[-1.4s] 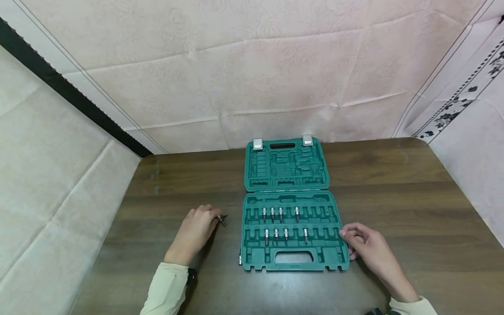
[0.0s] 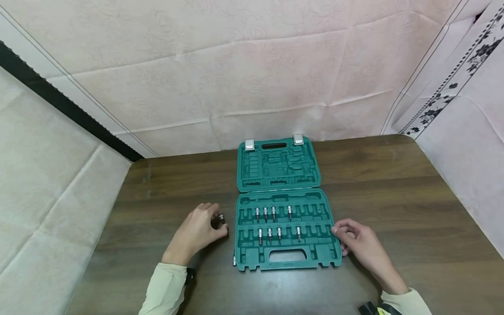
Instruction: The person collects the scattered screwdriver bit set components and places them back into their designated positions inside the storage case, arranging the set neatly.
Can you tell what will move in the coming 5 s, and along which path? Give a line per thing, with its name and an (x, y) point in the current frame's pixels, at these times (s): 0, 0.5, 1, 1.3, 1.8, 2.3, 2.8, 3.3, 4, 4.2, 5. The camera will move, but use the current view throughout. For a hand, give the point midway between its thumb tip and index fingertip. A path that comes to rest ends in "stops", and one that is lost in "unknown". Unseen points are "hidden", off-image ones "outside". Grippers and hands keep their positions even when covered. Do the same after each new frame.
chrome socket bit with dark tip: (222, 219) (230, 215) (243, 211) (253, 211) (265, 208) (277, 206) (288, 207) (295, 205) (306, 208) stops
left hand: (221, 221) (230, 217) (244, 212) (253, 212) (265, 209) (277, 206) (287, 208) (294, 205) (306, 210) (308, 211) (305, 208)

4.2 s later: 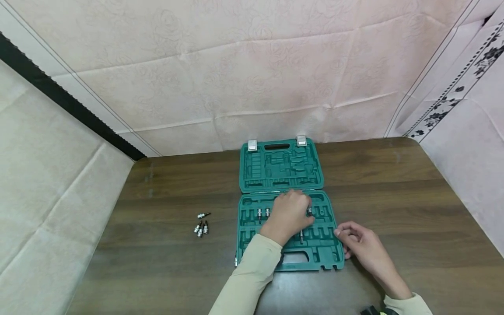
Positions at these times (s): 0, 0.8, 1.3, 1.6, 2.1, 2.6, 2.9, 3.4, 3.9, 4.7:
chrome socket bit with dark tip: (236, 260) (236, 260) (236, 260) (236, 260) (236, 260) (236, 260) (236, 258) (228, 249) (227, 249) (230, 245)
left hand: (310, 213) (308, 210) (279, 209) (252, 215) (229, 236) (237, 259) (235, 257) (230, 252) (227, 253) (229, 247)

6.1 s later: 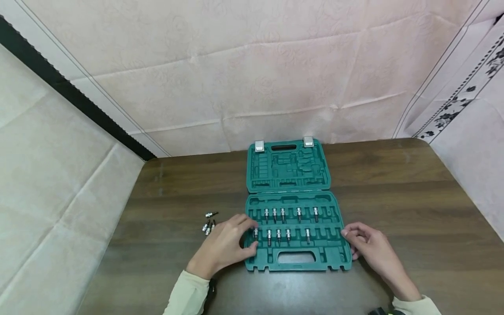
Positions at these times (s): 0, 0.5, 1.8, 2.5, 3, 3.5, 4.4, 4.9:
chrome socket bit with dark tip: (211, 214) (211, 214) hidden (213, 213) (212, 213) (216, 211) (228, 209) (239, 208)
left hand: (256, 235) (259, 237) (227, 225) (207, 214) (210, 212) (215, 213) (227, 211) (239, 211)

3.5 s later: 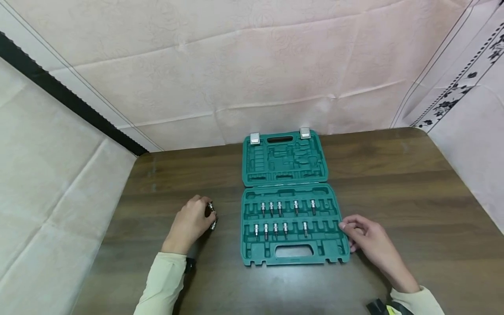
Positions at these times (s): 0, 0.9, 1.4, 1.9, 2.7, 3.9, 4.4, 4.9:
chrome socket bit with dark tip: (211, 207) (224, 205) (235, 204) (241, 206) (262, 208) (286, 215) (300, 216) (314, 223)
left hand: (211, 209) (223, 206) (234, 206) (241, 208) (261, 209) (286, 216) (300, 217) (313, 223)

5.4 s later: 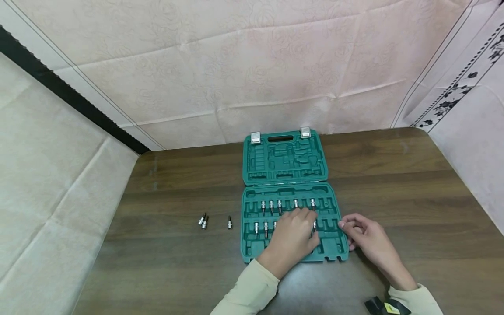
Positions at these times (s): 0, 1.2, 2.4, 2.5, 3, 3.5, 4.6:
left hand: (315, 223) (310, 225) (230, 223) (228, 224) (228, 224) (230, 226) (229, 231)
right hand: (338, 223) (338, 223) (332, 220) (330, 218) (326, 217) (327, 217) (336, 216)

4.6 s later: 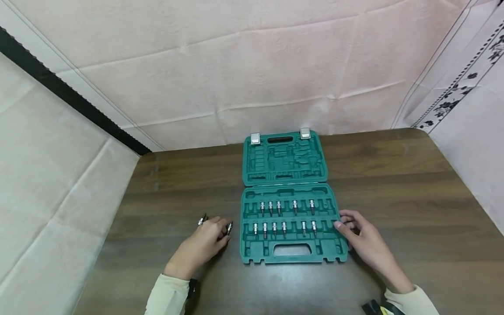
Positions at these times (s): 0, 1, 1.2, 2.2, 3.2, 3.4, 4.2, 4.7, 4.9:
chrome socket bit with dark tip: (229, 228) (246, 214) (254, 207) (287, 206) stops
left hand: (229, 232) (247, 214) (256, 208) (287, 208) (283, 205) (266, 202) (205, 222) (205, 226) (209, 226)

